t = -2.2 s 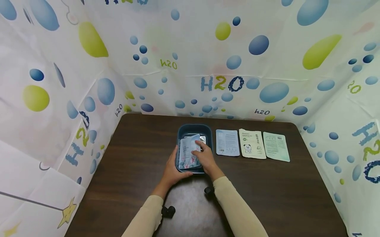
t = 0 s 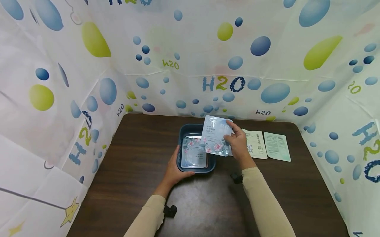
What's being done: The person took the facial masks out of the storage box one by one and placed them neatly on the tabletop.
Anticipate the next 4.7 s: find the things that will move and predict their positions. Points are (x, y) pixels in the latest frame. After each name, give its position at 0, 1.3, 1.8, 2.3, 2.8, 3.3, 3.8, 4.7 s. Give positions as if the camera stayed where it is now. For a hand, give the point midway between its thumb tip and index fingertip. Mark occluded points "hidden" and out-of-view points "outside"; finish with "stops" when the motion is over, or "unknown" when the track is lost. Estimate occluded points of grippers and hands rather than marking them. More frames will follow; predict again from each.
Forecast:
blue floral facial mask packet: (217, 136) (231, 170) (231, 171) stops
right hand: (221, 128) (233, 159) (230, 166) (229, 171) (229, 171) (230, 166) (236, 159) (223, 130)

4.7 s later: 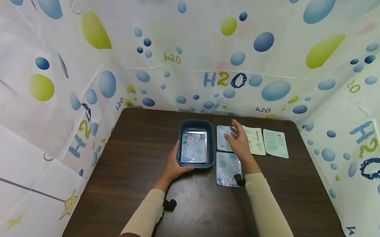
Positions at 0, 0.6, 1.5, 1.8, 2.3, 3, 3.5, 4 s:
blue floral facial mask packet: (194, 147) (194, 147) (193, 148) (192, 150) (192, 151) (196, 148) (206, 141) (231, 137)
right hand: (224, 126) (205, 126) (194, 139) (191, 140) (191, 140) (195, 135) (208, 128) (234, 122)

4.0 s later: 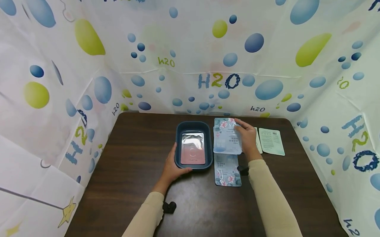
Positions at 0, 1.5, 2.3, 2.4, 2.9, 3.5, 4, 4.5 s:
blue floral facial mask packet: (227, 136) (257, 170) stops
right hand: (230, 122) (256, 160) (256, 162) (256, 162) (256, 157) (237, 134) (205, 128) (189, 139)

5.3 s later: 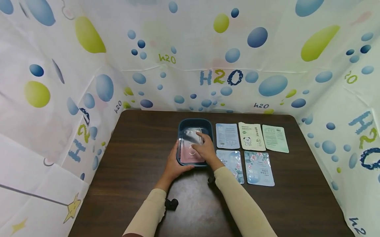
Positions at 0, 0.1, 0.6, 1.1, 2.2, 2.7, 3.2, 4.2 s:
pink and silver facial mask packet: (192, 145) (192, 146) (192, 146) (196, 140) (209, 132) (228, 130) (251, 135) (288, 167)
right hand: (190, 139) (190, 139) (190, 137) (194, 131) (210, 122) (230, 120) (253, 124) (288, 160)

